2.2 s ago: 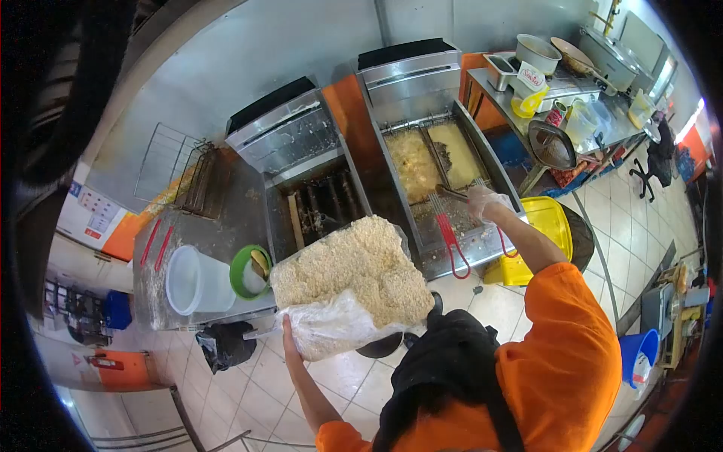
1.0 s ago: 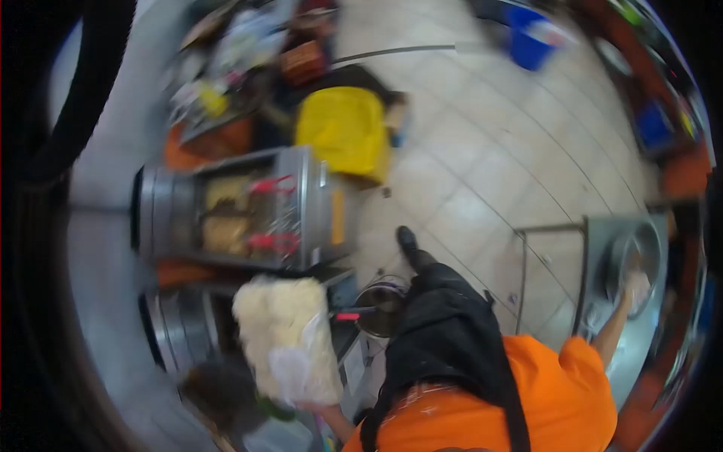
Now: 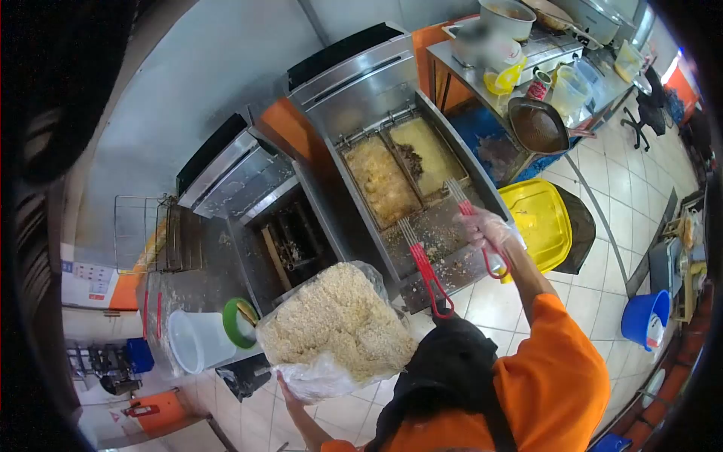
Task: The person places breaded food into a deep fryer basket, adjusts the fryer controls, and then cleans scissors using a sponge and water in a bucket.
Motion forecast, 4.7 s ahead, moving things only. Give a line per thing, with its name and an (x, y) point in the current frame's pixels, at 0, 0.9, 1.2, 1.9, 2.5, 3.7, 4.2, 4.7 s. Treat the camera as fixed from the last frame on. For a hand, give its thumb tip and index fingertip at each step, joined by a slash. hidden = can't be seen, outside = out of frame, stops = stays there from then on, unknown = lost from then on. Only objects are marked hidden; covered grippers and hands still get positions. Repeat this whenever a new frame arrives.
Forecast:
plastic-wrapped tray of breaded cutlets: (334, 332) (334, 329) (330, 339) (329, 339) (319, 350) (328, 339) stops
wire fryer basket with red handle: (427, 156) (419, 133) (418, 125) stops
breaded cutlet: hidden hidden hidden (383, 351) (373, 356) (424, 157) (400, 188) (400, 188)
right hand: (463, 220)/(461, 216) (485, 230)/(479, 224) (462, 262)/(461, 244) (373, 346)/(373, 324) (375, 366)/(354, 348) (436, 148)/(428, 139) (338, 368)/(340, 342) (343, 366)/(346, 339)

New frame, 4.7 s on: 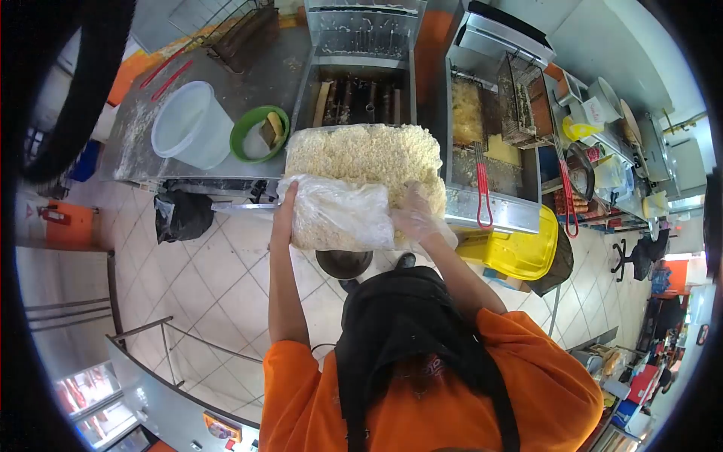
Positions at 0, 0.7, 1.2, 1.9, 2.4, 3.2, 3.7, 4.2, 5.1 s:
breaded cutlet: hidden hidden hidden (398, 154) (408, 162) (479, 110) (529, 129) (533, 124) (533, 124)
right hand: (388, 210)/(406, 185) (394, 166)/(408, 146) (402, 168)/(402, 167) (370, 173)/(382, 160) (389, 173)/(400, 165) (491, 116)/(479, 91) (530, 120)/(526, 117) (443, 125)/(437, 117) (429, 201)/(436, 182)

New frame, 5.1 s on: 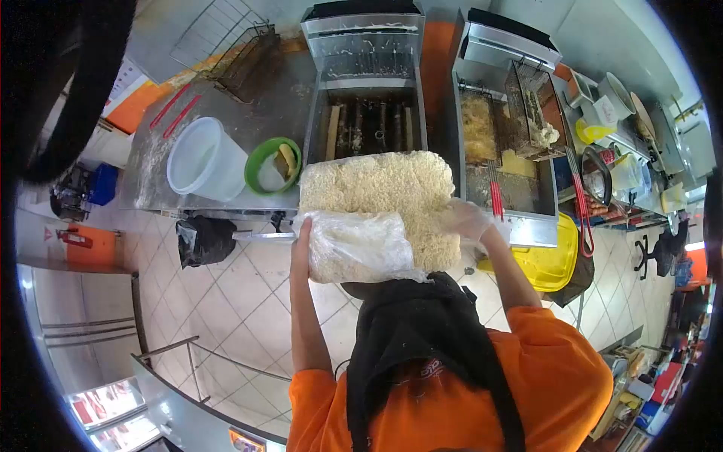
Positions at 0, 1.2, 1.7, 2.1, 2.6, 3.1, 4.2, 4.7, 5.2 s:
breaded cutlet: (429, 179) (426, 174) (423, 175) (428, 172) (418, 179) (438, 152) (542, 128) stops
right hand: (442, 228)/(449, 207) (435, 170)/(442, 162) (425, 177)/(437, 167) (424, 173)/(434, 156) (418, 184)/(428, 162) (451, 141)/(449, 136) (540, 122)/(538, 116) (429, 163)/(430, 160) (400, 183)/(405, 179)

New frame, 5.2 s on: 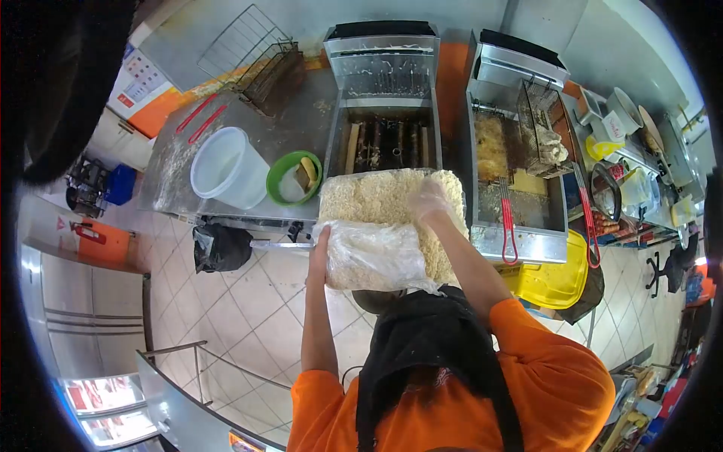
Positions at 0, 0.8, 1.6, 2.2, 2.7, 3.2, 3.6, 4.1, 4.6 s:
breaded cutlet: (445, 192) (444, 187) (417, 176) (443, 187) (444, 188) (450, 172) (542, 100) (546, 135) (546, 135)
right hand: (415, 197)/(420, 194) (403, 183)/(415, 178) (418, 181)/(421, 169) (439, 176)/(441, 172) (442, 184)/(449, 172) (463, 170)/(468, 153) (543, 96)/(542, 85) (484, 227)/(482, 224) (449, 257)/(466, 254)

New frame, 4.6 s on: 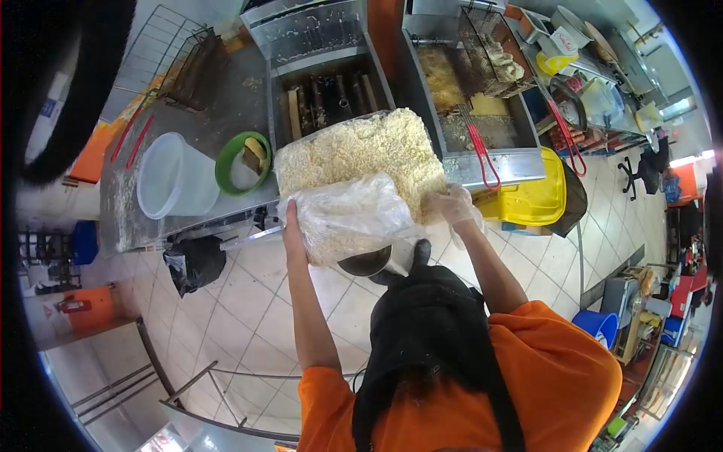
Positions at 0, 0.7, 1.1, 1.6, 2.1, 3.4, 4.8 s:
breaded cutlet: (427, 192) (451, 131) (500, 33) (499, 54) (499, 54) (499, 54) hidden
breaded cutlet: hidden hidden hidden (424, 193) (424, 192) (421, 178) (502, 27)
right hand: (430, 196)/(446, 189) (458, 142)/(451, 129) (509, 23)/(504, 24) (437, 186)/(428, 174) (397, 198)/(403, 184) (439, 191)/(433, 182) (566, 55)/(551, 51)

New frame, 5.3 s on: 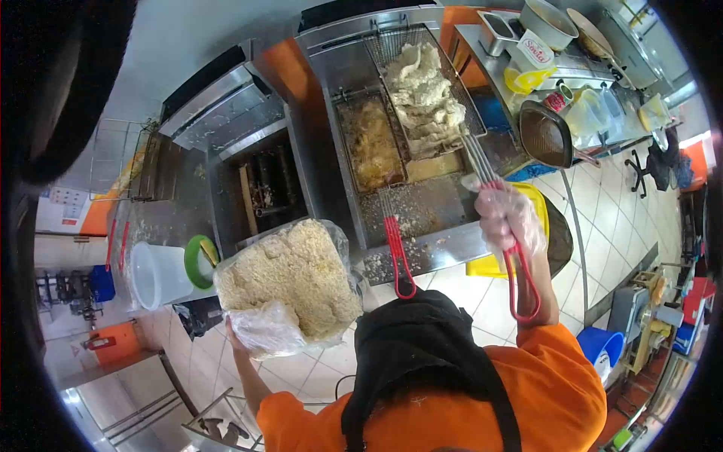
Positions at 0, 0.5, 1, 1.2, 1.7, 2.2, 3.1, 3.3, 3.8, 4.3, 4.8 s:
plastic-wrapped tray of breaded cutlets: (288, 289) (291, 288) (298, 283) (300, 280) (301, 261) (307, 277) (256, 413) (247, 433) (250, 445) outside outside
wire fryer basket with red handle: (424, 96) (422, 123) (415, 130) (415, 130) (415, 130) hidden hidden hidden hidden hidden hidden
breaded cutlet: (416, 70) (407, 107) hidden hidden hidden hidden hidden hidden hidden hidden hidden
left hand: (226, 319)/(242, 308) (226, 318)/(242, 309) (228, 317)/(245, 310) (229, 315)/(245, 308) (226, 328)/(247, 326) (245, 359)/(268, 351) outside outside outside outside outside
right hand: (488, 195)/(479, 187) (462, 180)/(462, 180) (456, 185)/(462, 174) (364, 282)/(367, 270) (335, 288)/(339, 270) (310, 297)/(318, 274) (219, 402)/(229, 398) (209, 421)/(220, 420) (211, 437)/(222, 437) (219, 447)/(221, 442) outside

